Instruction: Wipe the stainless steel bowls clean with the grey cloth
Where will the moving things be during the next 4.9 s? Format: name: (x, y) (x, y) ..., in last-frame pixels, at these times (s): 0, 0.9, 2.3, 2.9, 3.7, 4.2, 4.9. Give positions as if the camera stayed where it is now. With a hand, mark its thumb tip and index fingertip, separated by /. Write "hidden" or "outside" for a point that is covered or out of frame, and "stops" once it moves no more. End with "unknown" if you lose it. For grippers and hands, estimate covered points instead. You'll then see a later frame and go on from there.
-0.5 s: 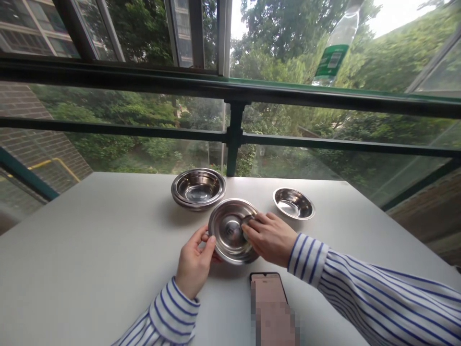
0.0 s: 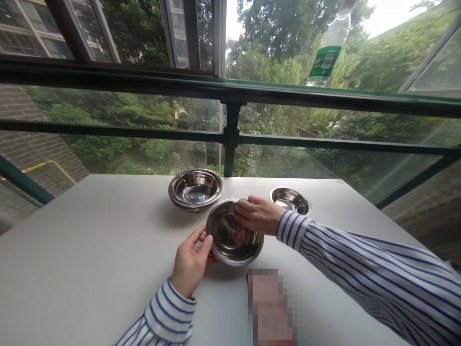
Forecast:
grey cloth: (239, 207) (227, 248) (212, 222) (223, 239) (208, 234) (243, 253) (215, 235)
left hand: (215, 237)/(211, 225) (219, 238)/(214, 226) (213, 236)/(212, 226) (201, 228)/(214, 226) (201, 228)/(212, 228) (213, 237)/(208, 226) (215, 237)/(208, 225)
right hand: (244, 220)/(237, 217) (232, 248)/(227, 238) (214, 226)/(206, 217) (223, 238)/(214, 231) (213, 248)/(202, 237) (257, 268)/(242, 266) (217, 237)/(213, 229)

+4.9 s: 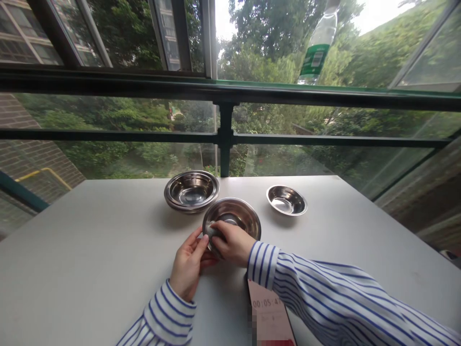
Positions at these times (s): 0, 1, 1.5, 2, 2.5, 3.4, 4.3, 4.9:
medium stainless steel bowl: (231, 228) (235, 235) (235, 235) (240, 239) (239, 239) (235, 236) (238, 234) (232, 229)
grey cloth: (214, 236) (237, 228) (207, 219) (268, 232) (247, 248) (231, 251) (219, 217) (232, 256)
left hand: (213, 238)/(207, 227) (215, 238)/(214, 229) (216, 237)/(215, 231) (216, 239)/(214, 232) (219, 240)/(217, 233) (216, 239)/(214, 230) (212, 235)/(216, 231) (212, 235)/(208, 228)
right hand: (216, 238)/(211, 230) (234, 243)/(233, 235) (214, 230)/(206, 224) (259, 230)/(256, 228) (245, 247)/(249, 247) (236, 254)/(226, 249) (219, 222)/(213, 215) (240, 264)/(229, 264)

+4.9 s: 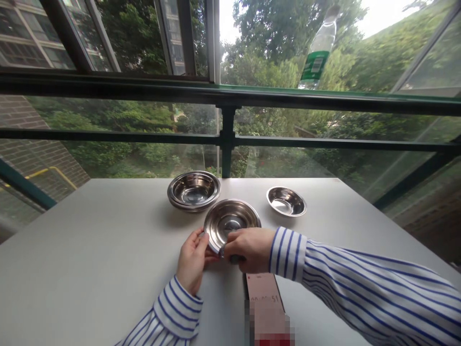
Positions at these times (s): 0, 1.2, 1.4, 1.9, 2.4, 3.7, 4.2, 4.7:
medium stainless steel bowl: (232, 229) (239, 217) (240, 218) (240, 218) (240, 218) (236, 215) (242, 218) (241, 219)
grey cloth: (232, 256) (236, 260) (218, 257) (206, 253) (196, 260) (201, 271) stops
left hand: (212, 234)/(209, 227) (216, 223)/(221, 225) (209, 225)/(213, 226) (200, 244)/(199, 238) (193, 253)/(192, 239) (217, 216)/(219, 220) (223, 213)/(216, 206) (221, 220)/(217, 213)
right hand: (239, 263)/(229, 263) (244, 272)/(227, 257) (228, 270)/(216, 261) (215, 276)/(202, 259) (220, 276)/(203, 261) (257, 217)/(256, 222) unknown

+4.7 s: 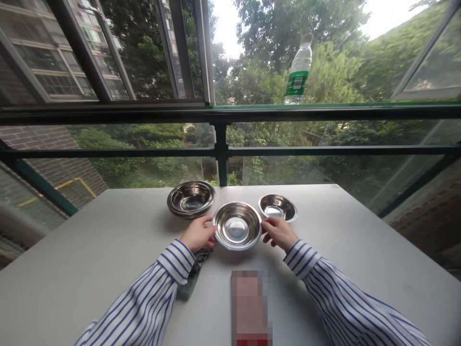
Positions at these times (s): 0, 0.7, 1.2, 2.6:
medium stainless steel bowl: (237, 226) (242, 235) (244, 238) (244, 234)
left hand: (218, 227)/(216, 220) (224, 220)/(226, 215) (224, 225)/(221, 224) (228, 220)/(227, 218)
right hand: (260, 223)/(258, 227) (263, 260)/(261, 267) (271, 233)/(269, 238) (297, 225)/(298, 233)

